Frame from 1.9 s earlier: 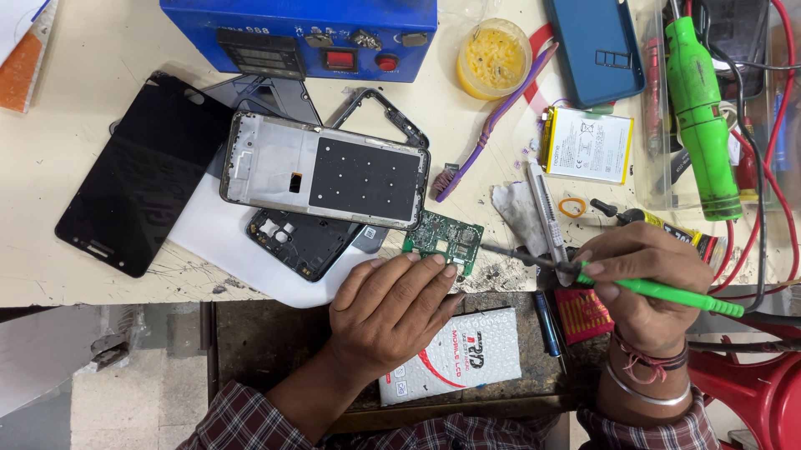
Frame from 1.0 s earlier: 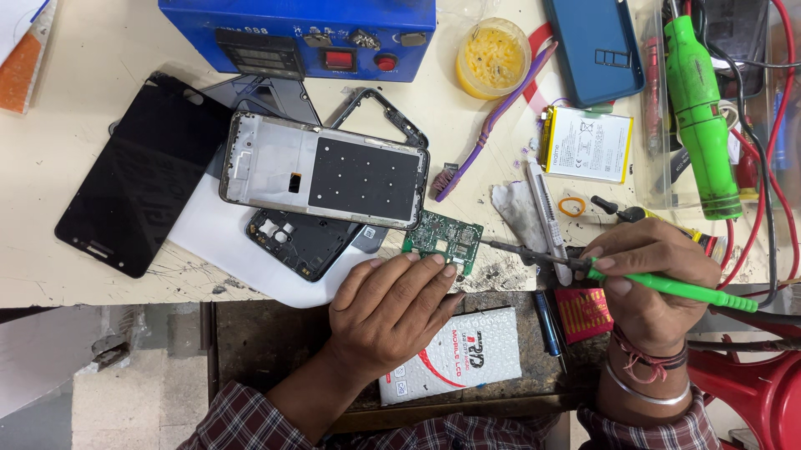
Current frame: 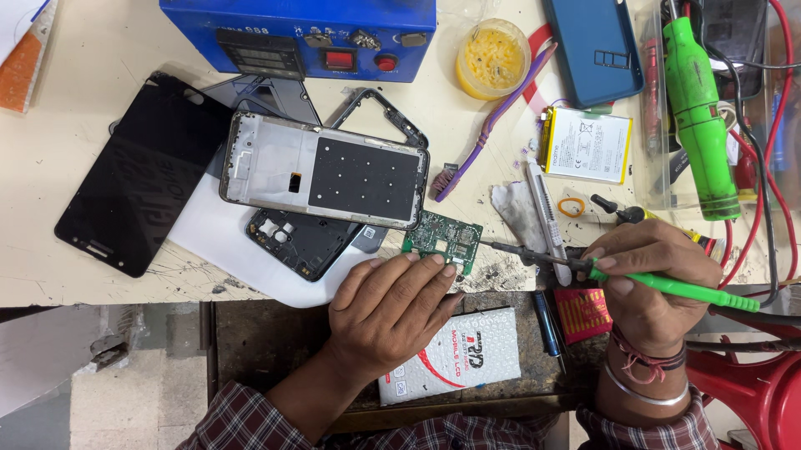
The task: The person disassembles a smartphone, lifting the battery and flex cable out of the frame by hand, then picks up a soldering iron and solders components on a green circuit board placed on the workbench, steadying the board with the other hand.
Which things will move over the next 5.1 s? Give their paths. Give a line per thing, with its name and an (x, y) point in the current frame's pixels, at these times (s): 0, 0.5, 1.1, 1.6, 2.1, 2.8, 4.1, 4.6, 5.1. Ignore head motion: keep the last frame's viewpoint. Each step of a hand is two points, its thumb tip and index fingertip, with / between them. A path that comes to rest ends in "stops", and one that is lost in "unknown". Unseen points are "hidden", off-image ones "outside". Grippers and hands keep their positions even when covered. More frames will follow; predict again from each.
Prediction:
green soldering iron: (621, 275) (622, 273) (622, 275) (619, 276) (617, 274) (607, 277) stops
right hand: (620, 279)/(607, 267) (622, 276)/(609, 265) (620, 277)/(607, 266) (614, 277)/(603, 266) (611, 279)/(603, 265) (598, 280)/(593, 265) stops

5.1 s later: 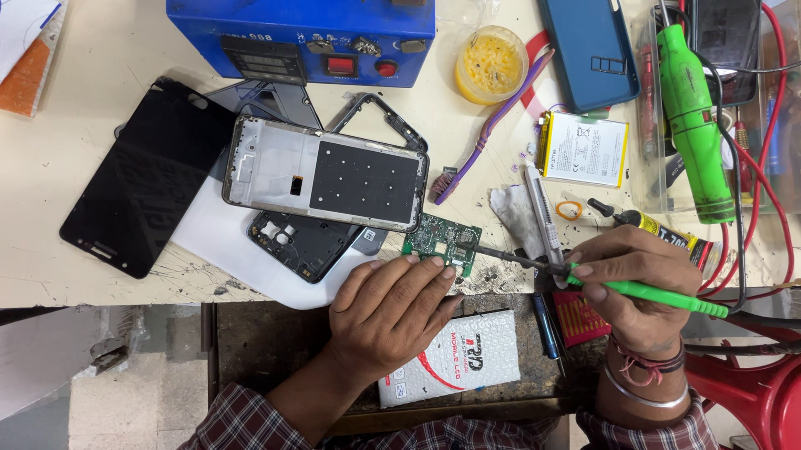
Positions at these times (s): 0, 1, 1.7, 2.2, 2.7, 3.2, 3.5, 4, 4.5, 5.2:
green soldering iron: (599, 281) (599, 281) (599, 286) (600, 284) (600, 286) (605, 283) (605, 285) (611, 282) (613, 281) (630, 261)
right hand: (592, 283)/(587, 268) (590, 285)/(585, 268) (590, 288)/(585, 273) (593, 286)/(585, 273) (593, 287)/(587, 272) (595, 286)/(589, 271) (595, 281)/(590, 270) (601, 284)/(596, 271) (601, 283)/(596, 274) (633, 263)/(633, 252)

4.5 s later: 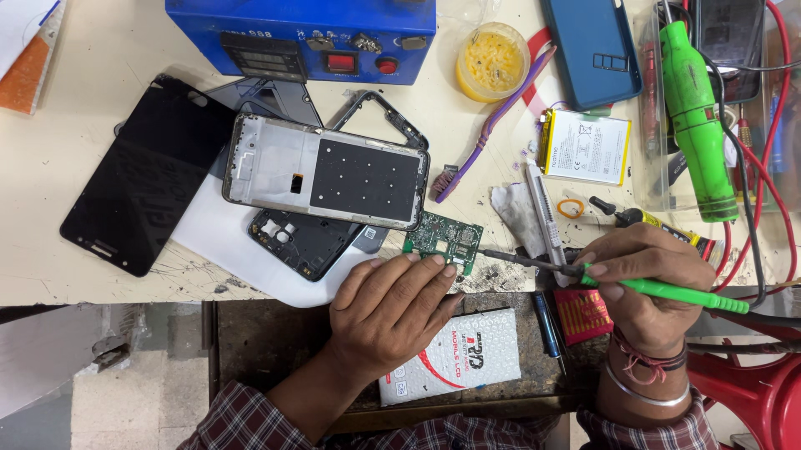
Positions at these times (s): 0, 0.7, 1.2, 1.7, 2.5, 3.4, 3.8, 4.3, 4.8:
green soldering iron: (615, 280) (631, 259) (625, 243) (615, 240) (607, 247) (613, 275) (606, 273) (607, 276) (580, 268)
green circuit board: (443, 243) (451, 244) (471, 252) (473, 252) (485, 257) stops
left hand: (455, 294)/(450, 270) (451, 292)/(447, 269) (443, 285)/(441, 268) (439, 284)/(435, 269) (435, 297)/(431, 286) (602, 274)/(635, 239) (598, 275)/(612, 253) (630, 282)/(622, 251) (608, 275)/(609, 258)
right hand: (602, 281)/(597, 272) (635, 262)/(634, 250) (642, 242)/(636, 235) (634, 242)/(636, 235) (629, 257)/(624, 222) (582, 274)/(583, 248) (579, 272)/(578, 246) (572, 280)/(582, 243) (577, 278)/(589, 237)

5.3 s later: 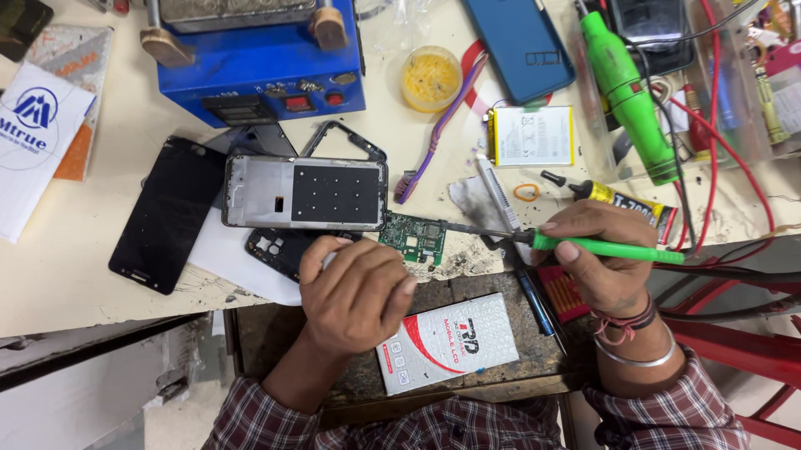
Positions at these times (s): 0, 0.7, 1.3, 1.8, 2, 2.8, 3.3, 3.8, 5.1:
left hand: (416, 270)/(402, 269) (425, 276)/(417, 273) (425, 273)/(418, 270) (437, 275)/(417, 276) (442, 283)/(415, 276) stops

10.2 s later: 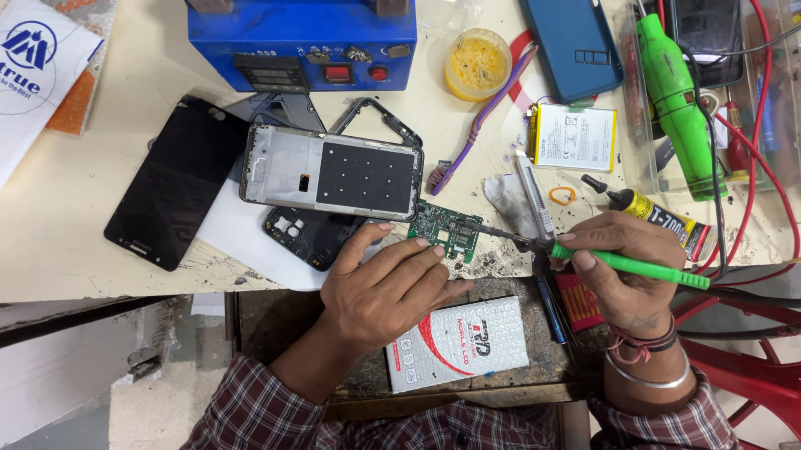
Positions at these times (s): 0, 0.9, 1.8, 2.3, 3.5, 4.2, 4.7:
right hand: (579, 253)/(570, 240) (581, 254)/(575, 240) (581, 256)/(578, 240) (573, 258)/(571, 249) (579, 258)/(576, 242) (563, 260)/(563, 242) (561, 261)/(561, 243)

